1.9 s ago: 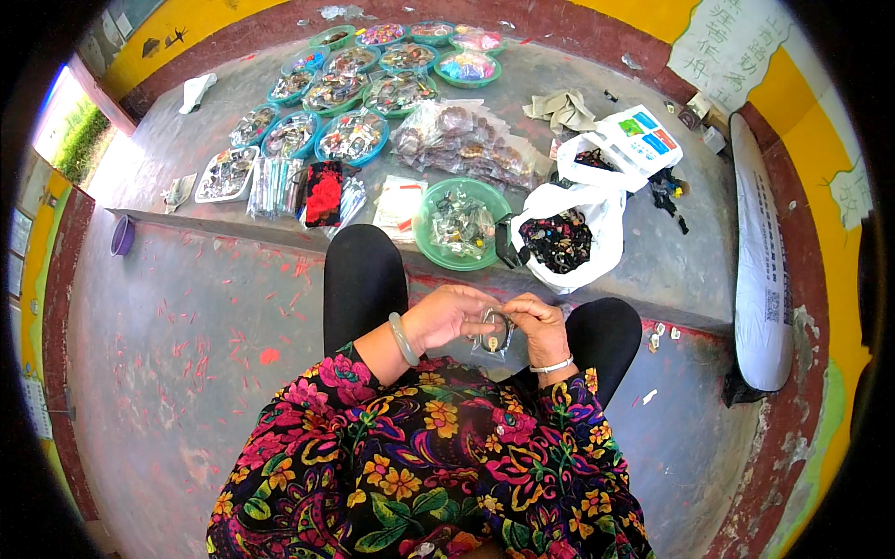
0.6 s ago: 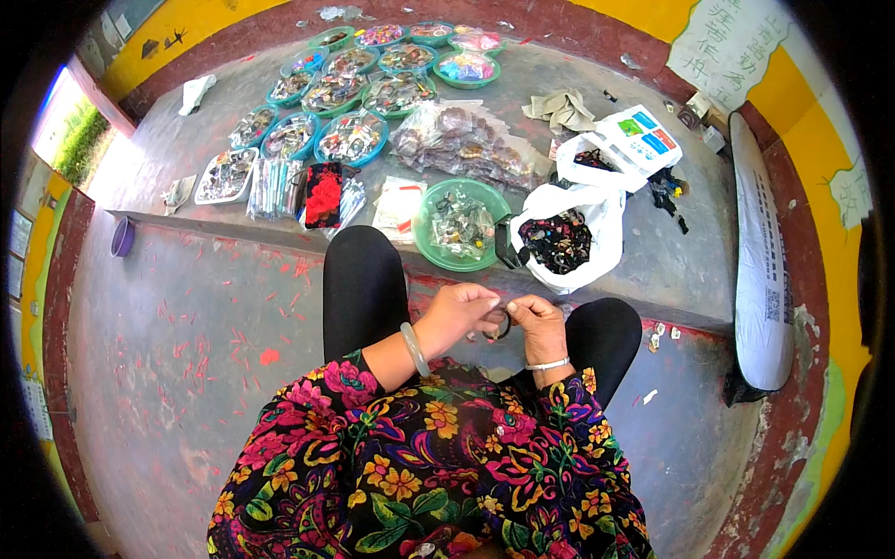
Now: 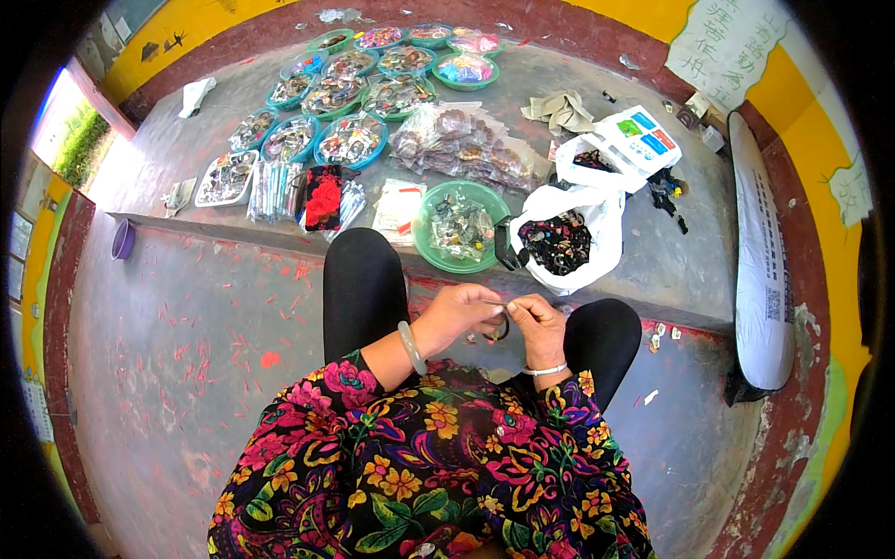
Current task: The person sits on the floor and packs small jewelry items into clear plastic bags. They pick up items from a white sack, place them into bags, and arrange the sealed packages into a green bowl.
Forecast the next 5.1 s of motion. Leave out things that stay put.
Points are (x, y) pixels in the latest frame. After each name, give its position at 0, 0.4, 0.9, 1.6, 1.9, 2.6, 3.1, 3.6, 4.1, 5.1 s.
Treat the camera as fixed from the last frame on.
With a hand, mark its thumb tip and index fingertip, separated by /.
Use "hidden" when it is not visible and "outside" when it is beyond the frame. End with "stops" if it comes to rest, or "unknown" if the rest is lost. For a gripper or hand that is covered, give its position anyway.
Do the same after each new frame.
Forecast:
clear packet with black hair tie and gold charm: (495, 327) (494, 330) (500, 321) (497, 327) (492, 323) (509, 303) (512, 296) (515, 298) (513, 304) (479, 219)
left hand: (494, 305)/(499, 306) (494, 307)/(496, 312) (490, 295)/(495, 298) (494, 308)/(499, 314) (489, 306)/(494, 305) (479, 295)/(483, 301) (491, 306)/(492, 301) (490, 306)/(494, 306) (487, 299)/(492, 305) (444, 254)/(448, 256)
right hand: (512, 307)/(510, 306) (511, 307)/(511, 309) (521, 300)/(518, 302) (510, 307)/(508, 309) (510, 304)/(506, 304) (536, 295)/(533, 294) (539, 293)/(535, 293) (543, 295)/(539, 295) (538, 294)/(536, 295) (537, 297)/(527, 300)

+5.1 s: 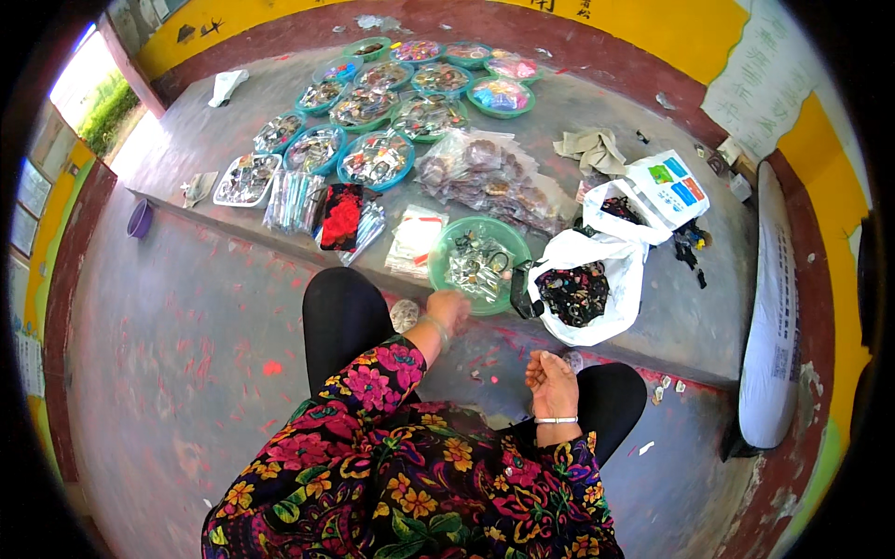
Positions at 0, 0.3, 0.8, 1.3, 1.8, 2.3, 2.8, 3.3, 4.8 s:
small clear plastic bag: hidden hidden hidden (422, 253) (432, 241) (523, 341) (522, 342) (507, 349) (515, 349)
left hand: (459, 291)/(462, 294) (412, 265)/(419, 267) (422, 264)/(422, 273) (417, 260)/(416, 265) (434, 245)/(438, 247) (497, 373)/(497, 373) (499, 357)/(503, 359) (490, 334)/(492, 344) (504, 360)/(510, 357)
right hand: (547, 354)/(536, 355) (537, 356)/(528, 358) (533, 356)/(522, 360) (529, 357)/(519, 361) (521, 357)/(513, 362) (541, 350)/(530, 343) (530, 356)/(524, 355) (523, 360)/(526, 346) (510, 368)/(516, 372)

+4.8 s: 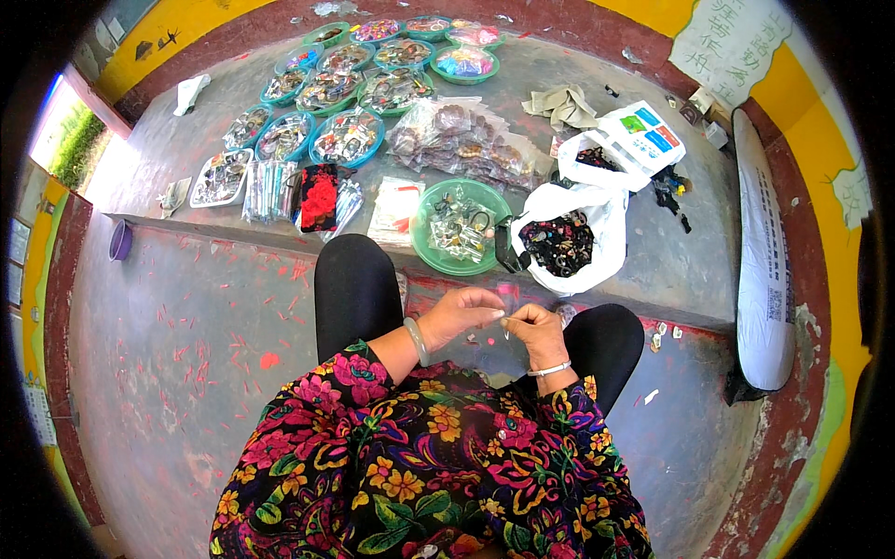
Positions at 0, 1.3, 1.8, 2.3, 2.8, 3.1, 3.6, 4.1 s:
left hand: (497, 312)/(502, 309) (491, 303)/(493, 303) (491, 304)/(484, 306) (493, 304)/(488, 307) (487, 296)/(489, 294) (496, 312)/(504, 310) (493, 310)/(493, 314) (492, 313)/(483, 316)
right hand: (504, 321)/(510, 325) (503, 320)/(506, 320) (492, 327)/(499, 324) (498, 326)/(503, 324) (502, 320)/(502, 318) (509, 315)/(506, 313) (504, 317)/(504, 312) (519, 312)/(525, 296)

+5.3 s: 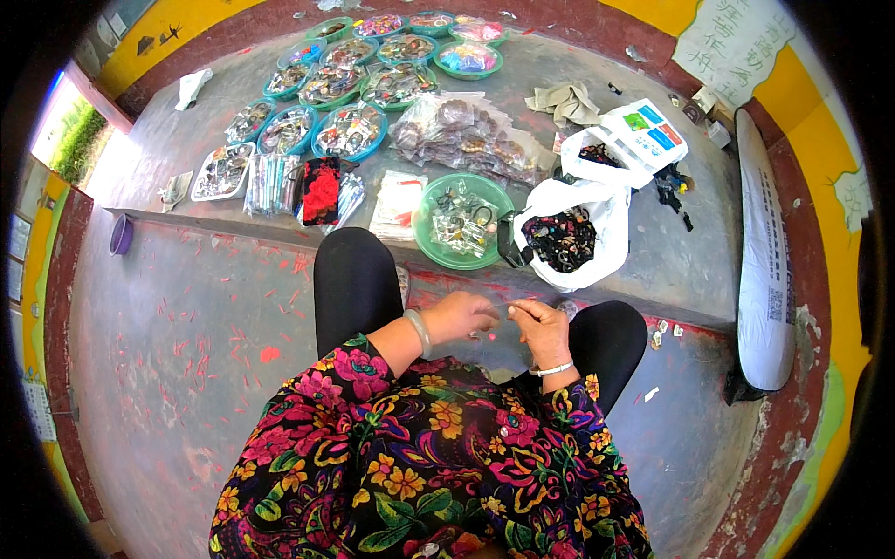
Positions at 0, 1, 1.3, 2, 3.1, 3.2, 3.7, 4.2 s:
small clear plastic bag: (503, 310) (494, 321) (496, 324) (498, 304) (497, 265) (499, 269) (494, 264) (493, 260)
left hand: (494, 325)/(493, 320) (497, 338)/(503, 318) (494, 335)/(496, 328) (494, 309)/(502, 291) (489, 269)/(488, 269) (493, 272)/(491, 271) (491, 268)/(487, 268) (488, 265)/(484, 266)
right hand: (513, 311)/(512, 308) (497, 329)/(495, 324) (502, 325)/(500, 319) (506, 314)/(509, 307) (573, 239)/(573, 239) (570, 247)/(569, 248) (567, 257)/(568, 261) (576, 240)/(579, 245)

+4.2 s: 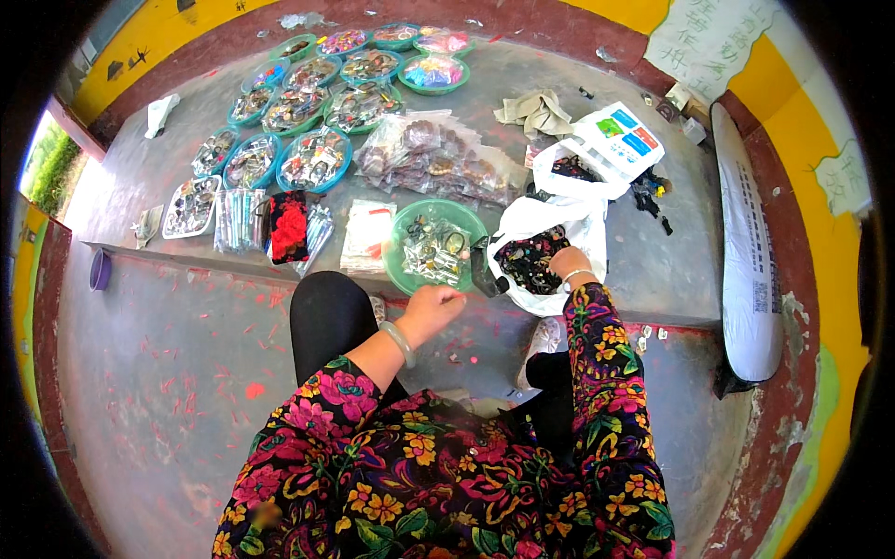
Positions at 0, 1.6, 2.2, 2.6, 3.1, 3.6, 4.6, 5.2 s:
small clear plastic bag: (468, 293) (484, 292) (476, 292) (475, 295) (474, 290) (470, 298) (476, 312) (481, 305)
dark hair tie with yellow bead: hidden (510, 276) (483, 287) (478, 290) (492, 277) (476, 296) (485, 314) (480, 309)
left hand: (464, 300)/(459, 300) (467, 296)/(481, 287) (464, 295)/(475, 290) (468, 301)/(478, 296) (463, 293)/(474, 290) (463, 293)/(468, 297) (470, 301)/(477, 308) (480, 306)/(487, 305)
right hand: (554, 259)/(557, 263) (543, 258)/(532, 258) (528, 261)/(525, 249) (482, 287)/(481, 284) (501, 272)/(499, 267) (484, 295)/(485, 289) (487, 320)/(477, 313) (492, 304)/(494, 302)

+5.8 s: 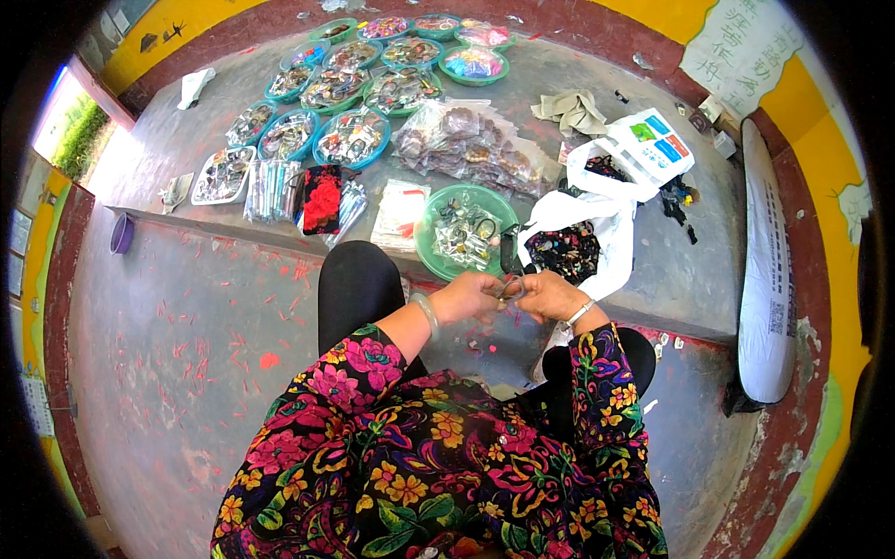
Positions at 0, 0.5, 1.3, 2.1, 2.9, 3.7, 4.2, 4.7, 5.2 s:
small clear plastic bag: (509, 289) (502, 295) (508, 274) (503, 268) (503, 269) (511, 268) (510, 243) (508, 260) (502, 262)
dark hair tie with yellow bead: (509, 291) (502, 296) (504, 278) (501, 271) (500, 272) (505, 271) (508, 250) (506, 264) (503, 259)
left hand: (504, 307)/(508, 299) (502, 308)/(503, 302) (496, 294)/(498, 283) (489, 279)/(489, 256) (493, 279)/(494, 268) (494, 276)/(501, 271) (493, 258)/(498, 247) (496, 264)/(502, 258) (487, 256)/(494, 256)
right hand: (518, 306)/(507, 298) (508, 315)/(502, 314) (521, 272)/(526, 290) (519, 273)/(511, 280) (514, 275)/(505, 282) (518, 275)/(512, 285) (513, 252)/(510, 244) (510, 266)/(508, 263) (513, 263)/(512, 261)

